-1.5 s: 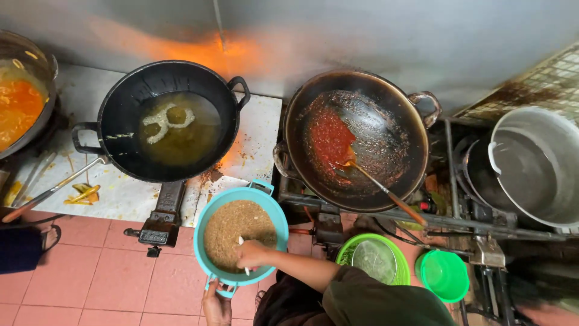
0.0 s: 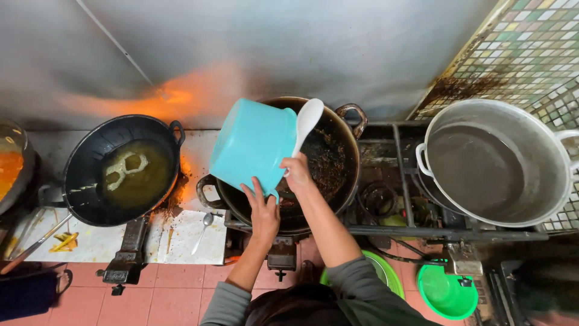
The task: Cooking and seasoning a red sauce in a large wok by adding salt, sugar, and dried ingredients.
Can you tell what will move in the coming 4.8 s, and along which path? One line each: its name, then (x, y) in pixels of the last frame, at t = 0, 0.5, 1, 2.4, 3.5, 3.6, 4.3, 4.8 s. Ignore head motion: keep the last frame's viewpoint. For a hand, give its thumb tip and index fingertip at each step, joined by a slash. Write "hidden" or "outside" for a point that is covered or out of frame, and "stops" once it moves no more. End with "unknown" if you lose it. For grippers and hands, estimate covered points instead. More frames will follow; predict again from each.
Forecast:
turquoise plastic basin: (254, 148) (252, 124) (279, 139) (261, 130) (280, 114) (279, 115) (274, 112) (284, 113)
white plastic rice paddle: (303, 131) (317, 128) (304, 120) (282, 103) hidden hidden (276, 133) (287, 136)
left hand: (279, 199)/(273, 199) (270, 191)/(267, 191) (245, 175)/(253, 181) (233, 185)/(224, 166) (250, 167)/(241, 185) (250, 168)/(242, 185) (244, 160)/(236, 178) (248, 165)/(242, 181)
right hand: (280, 164)/(276, 152) (291, 161)/(289, 154) (313, 137)/(315, 132) (294, 126)/(288, 110) (298, 139)/(293, 136) (297, 134)/(291, 129) (281, 139)/(279, 137) (304, 144)/(298, 138)

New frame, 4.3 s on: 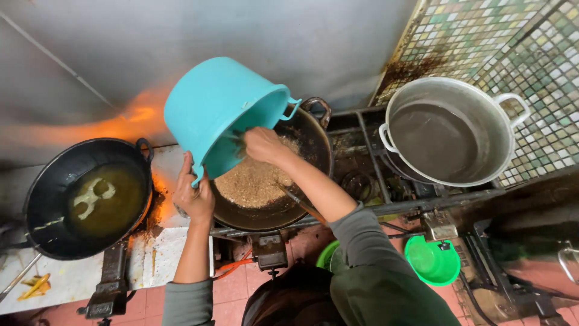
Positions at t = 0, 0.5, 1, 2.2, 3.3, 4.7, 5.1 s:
turquoise plastic basin: (226, 116) (235, 117) (222, 123) (175, 267) (176, 265) (185, 272) (185, 275)
white plastic rice paddle: (241, 138) (253, 140) (261, 162) (196, 286) (182, 269) (190, 275) (191, 277)
metal spatula with wooden handle: (302, 203) (302, 203) (302, 203) (286, 181) (264, 160) (286, 167) (289, 160)
left hand: (202, 165)/(195, 183) (206, 170)/(201, 185) (204, 177)/(199, 193) (145, 322)/outside (159, 318)/(163, 325) (167, 324)/(171, 325) outside
right hand: (245, 143)/(245, 141) (271, 146)/(265, 141) (277, 163)/(266, 156) (305, 191)/(307, 188) (294, 170)/(285, 160) (302, 176)/(297, 167) (308, 161)/(315, 163)

